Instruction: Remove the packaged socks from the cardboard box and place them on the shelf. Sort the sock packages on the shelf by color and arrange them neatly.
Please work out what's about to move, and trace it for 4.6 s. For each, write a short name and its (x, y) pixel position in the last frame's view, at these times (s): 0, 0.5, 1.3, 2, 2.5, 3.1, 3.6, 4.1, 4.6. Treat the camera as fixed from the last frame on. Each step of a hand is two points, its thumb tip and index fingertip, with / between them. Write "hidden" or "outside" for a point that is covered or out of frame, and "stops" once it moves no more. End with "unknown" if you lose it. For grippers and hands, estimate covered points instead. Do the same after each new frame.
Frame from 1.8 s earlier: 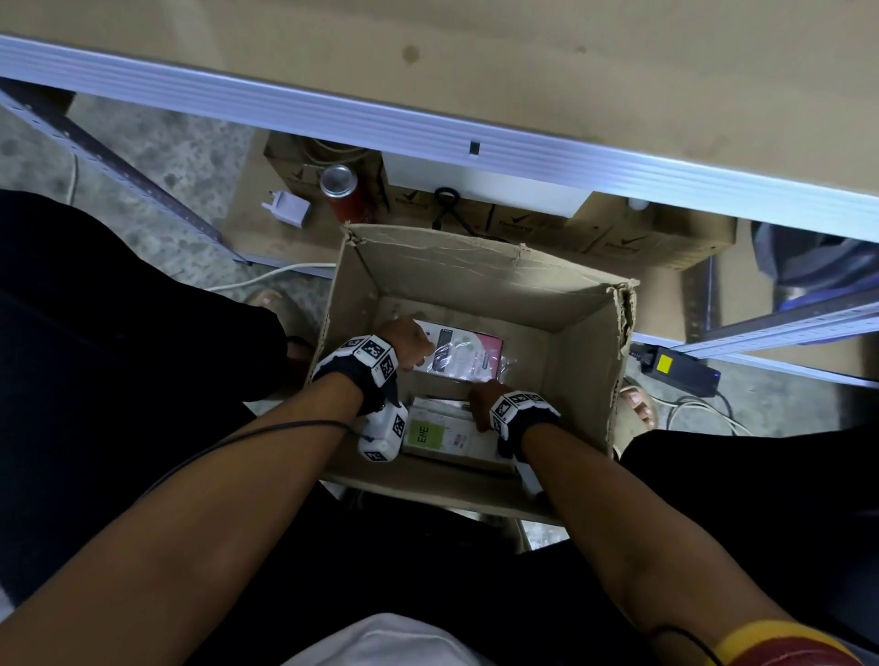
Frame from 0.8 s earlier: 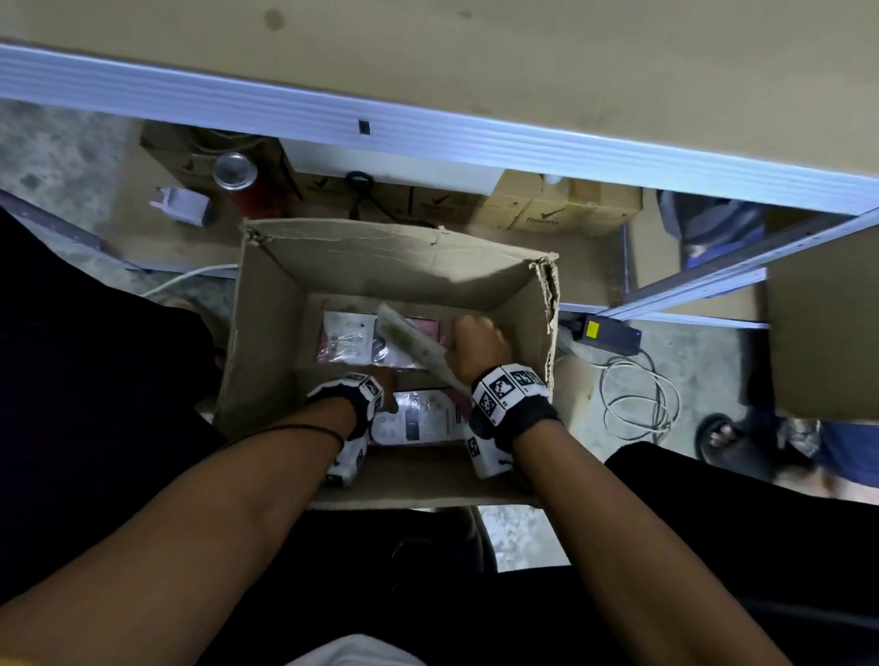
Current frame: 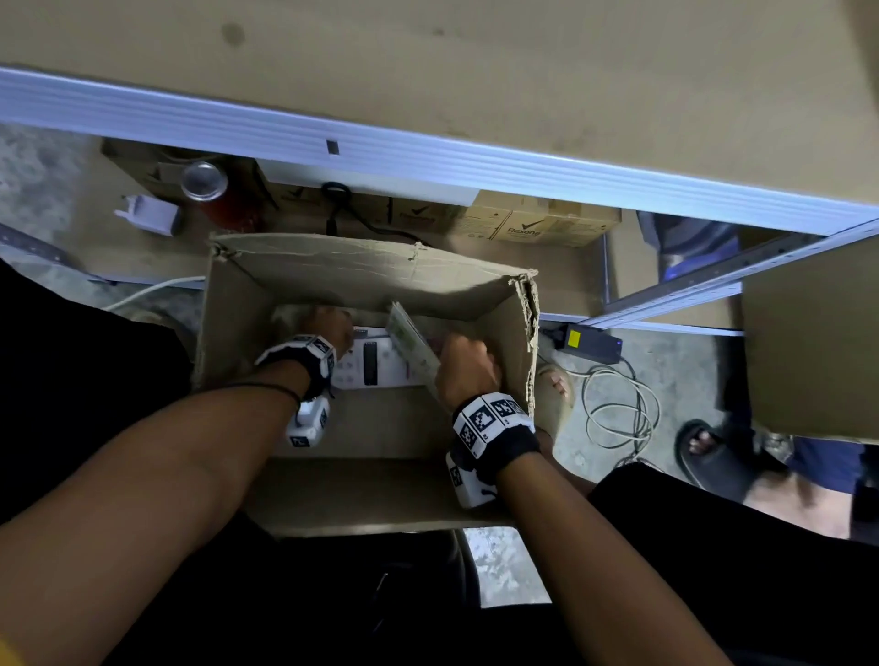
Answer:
green and white sock package: (413, 345) (419, 357) (417, 351) (392, 344) (536, 339) outside outside outside outside
pink and white sock package: (374, 361) (367, 359) (367, 381) (358, 382) (318, 271) outside outside outside outside
left hand: (347, 332)/(347, 335) (345, 320)/(348, 324) (339, 363)/(341, 363) (319, 369)/(322, 367) (205, 273)/(211, 295) unknown
right hand: (444, 367)/(444, 356) (444, 374)/(447, 369) (450, 372)/(452, 362) (446, 335)/(444, 306) (526, 239)/(484, 245) outside outside outside outside

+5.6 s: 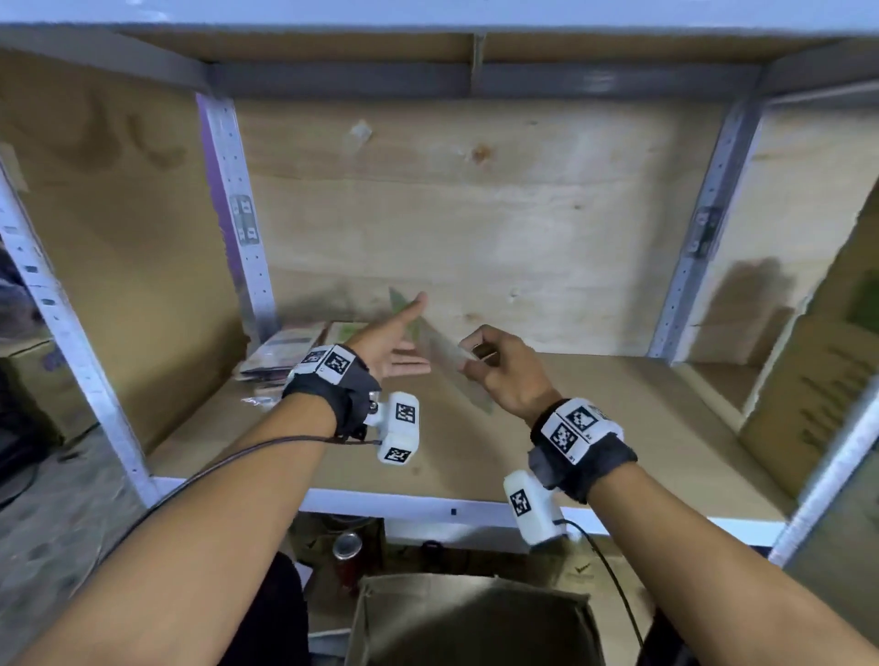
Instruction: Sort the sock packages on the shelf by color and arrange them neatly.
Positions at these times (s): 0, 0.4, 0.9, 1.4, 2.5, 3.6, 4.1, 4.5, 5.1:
green and white sock package: (442, 350) (464, 367) (539, 371) (566, 405) (625, 391) (638, 387) stops
green and white sock package: (343, 334) (343, 334) (343, 334) (343, 334) (343, 334) (343, 334) (347, 355) (361, 365) (459, 353)
left hand: (432, 296)/(420, 318) (447, 342)/(447, 339) (541, 377)/(539, 362) (558, 421)/(544, 405) (624, 395)/(617, 395) (460, 336)/(460, 345) (320, 332)/(324, 341) (319, 343)/(323, 351) (456, 317)/(448, 339)
right hand: (459, 364)/(465, 357) (489, 384)/(502, 371) (566, 404)/(568, 399) (593, 435)/(599, 427) (648, 396)/(651, 391) (557, 381)/(557, 378) (355, 353)/(374, 362) (362, 384)/(377, 386) (504, 387)/(490, 371)

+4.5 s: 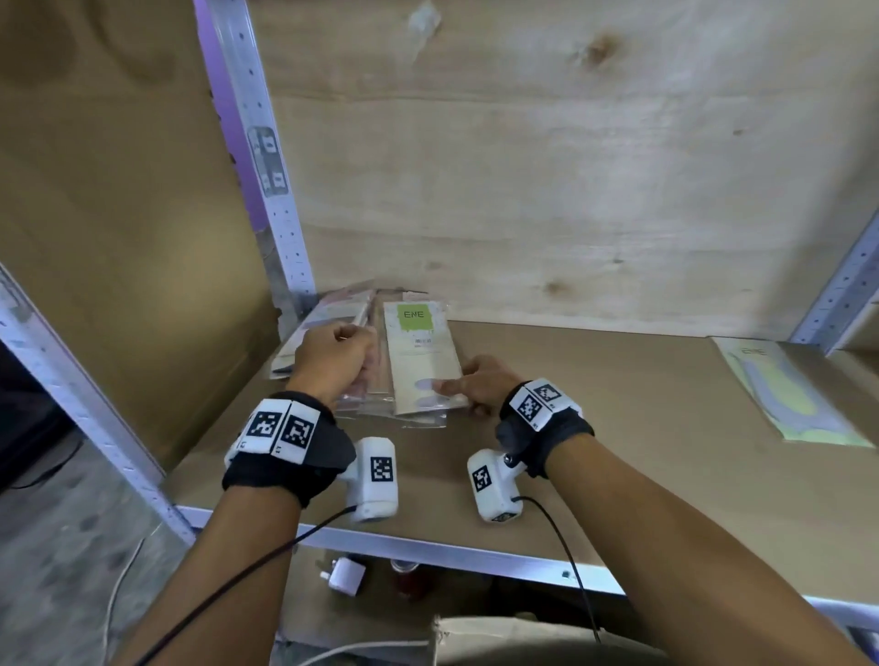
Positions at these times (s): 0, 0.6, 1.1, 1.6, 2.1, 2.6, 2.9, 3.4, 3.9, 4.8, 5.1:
green and white sock package: (422, 356) (556, 350) (615, 396) (662, 394) (771, 363) (783, 384) (785, 385) (792, 392) stops
beige stocking package with pink label: hidden (398, 344) (398, 344) (398, 344) (398, 344) (398, 344) (398, 344) (398, 344) (398, 344) (404, 342) (425, 353)
left hand: (371, 332)/(376, 343) (568, 305)/(543, 328) (594, 361)/(594, 361) (657, 425)/(646, 403) (768, 401)/(742, 382) (780, 414)/(750, 397) (782, 413)/(747, 393) (784, 416)/(747, 400) (720, 383)/(680, 370) (375, 302)/(379, 325) (386, 313)/(391, 332)
right hand: (426, 385)/(444, 385) (630, 403)/(607, 377) (671, 415)/(665, 396) (697, 420)/(691, 407) (814, 402)/(833, 389) (858, 417)/(859, 421) (855, 417)/(854, 419) (856, 420)/(853, 421) (820, 383)/(816, 374) (411, 371)/(434, 369) (460, 390)/(472, 386)

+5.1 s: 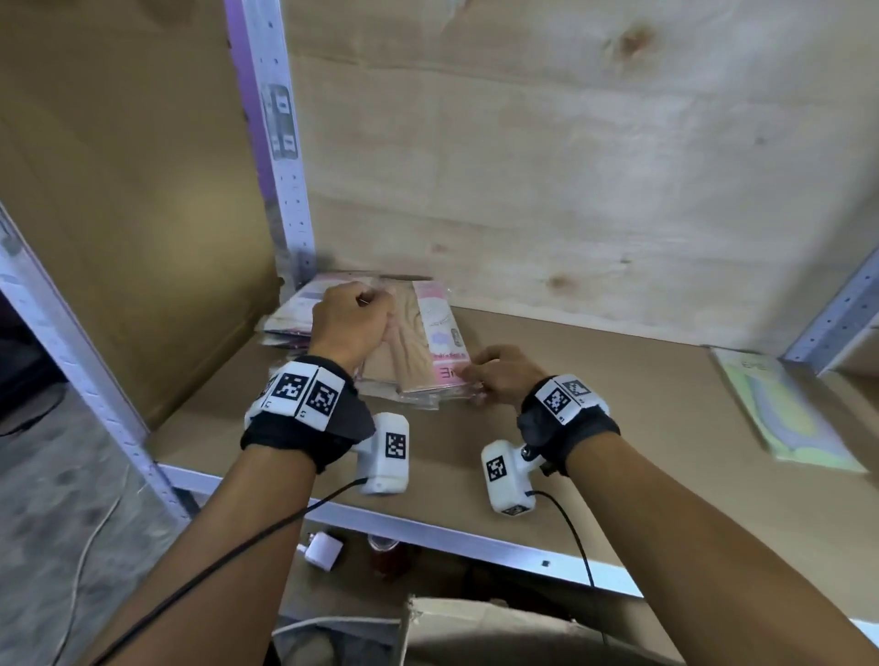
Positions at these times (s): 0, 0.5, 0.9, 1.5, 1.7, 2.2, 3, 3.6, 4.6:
beige stocking package with pink label: (423, 335) (537, 404) (590, 370) (616, 372) (595, 405) (588, 422) (615, 389) (657, 397) (700, 402)
left hand: (389, 288)/(392, 309) (492, 326)/(478, 335) (550, 341)/(549, 348) (615, 364)/(606, 372) (567, 320)/(553, 323) (523, 320)/(506, 363) (558, 333)/(575, 387) (656, 434)/(641, 416) (681, 415)/(631, 395)
right hand: (456, 374)/(468, 372) (626, 407)/(611, 405) (722, 398)/(703, 405) (655, 400)/(641, 384) (663, 410)/(642, 401) (666, 440)/(648, 422) (689, 417)/(680, 408) (697, 448)/(701, 433) (734, 430)/(738, 421)

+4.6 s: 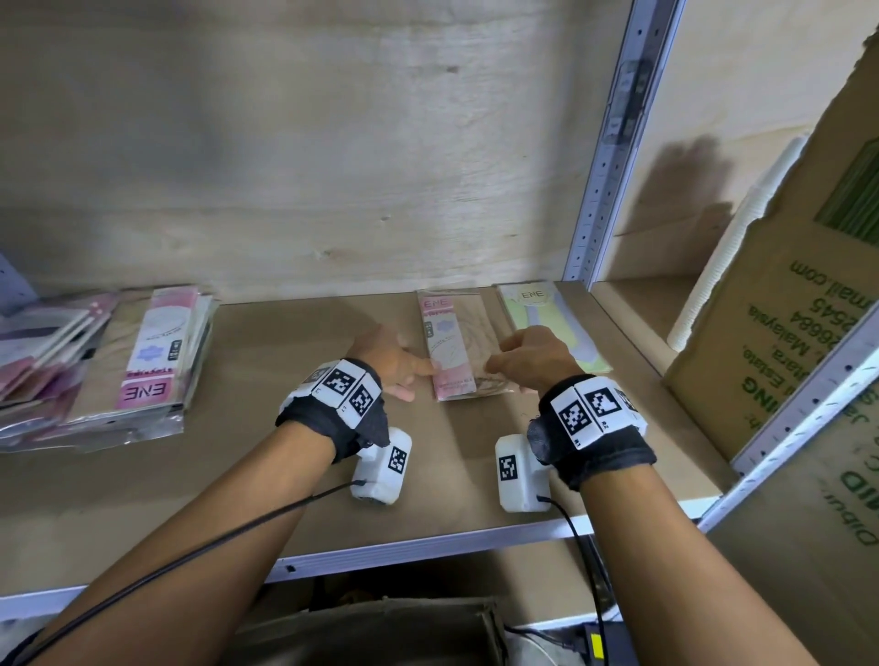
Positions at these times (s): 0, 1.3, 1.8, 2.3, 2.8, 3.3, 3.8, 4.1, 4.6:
beige stocking package with pink label: (464, 345) (449, 335) stops
beige stocking package with pink label: (140, 350) (142, 361) (250, 397) (358, 401) (362, 346) (344, 404) (313, 432) (300, 423) (313, 411)
left hand: (442, 364)/(411, 354) outside (141, 337)/(140, 332) (296, 359)/(304, 368) (307, 344)/(313, 352) (276, 318)/(270, 325) (234, 310)/(225, 353) (214, 325)/(232, 331) (190, 317)/(226, 336)
right hand: (489, 365)/(499, 354) (168, 407)/(192, 398) (311, 379)/(311, 383) (437, 361)/(432, 362) (396, 343)/(392, 343) (341, 395)/(336, 376) (325, 418)/(319, 414) (333, 422)/(338, 421) (349, 408)/(356, 405)

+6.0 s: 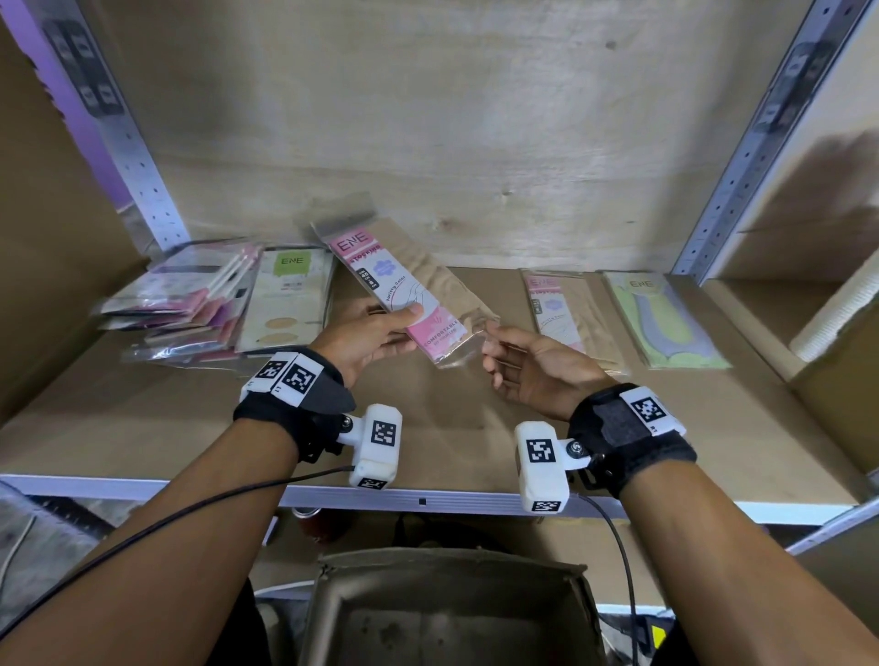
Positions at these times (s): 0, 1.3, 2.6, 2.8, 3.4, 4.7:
beige stocking package with pink label: (409, 287) (416, 286) (504, 297) (540, 293) (579, 317) (570, 324)
left hand: (420, 308)/(418, 303) (447, 324)/(441, 308) (487, 346)/(494, 329) (528, 338)/(525, 326) (571, 357)/(549, 340) (449, 322)/(441, 320)
right hand: (484, 331)/(480, 332) (478, 341)/(481, 335) (532, 346)/(531, 338) (564, 332)/(574, 323) (608, 345)/(618, 337) (560, 302)/(556, 297)

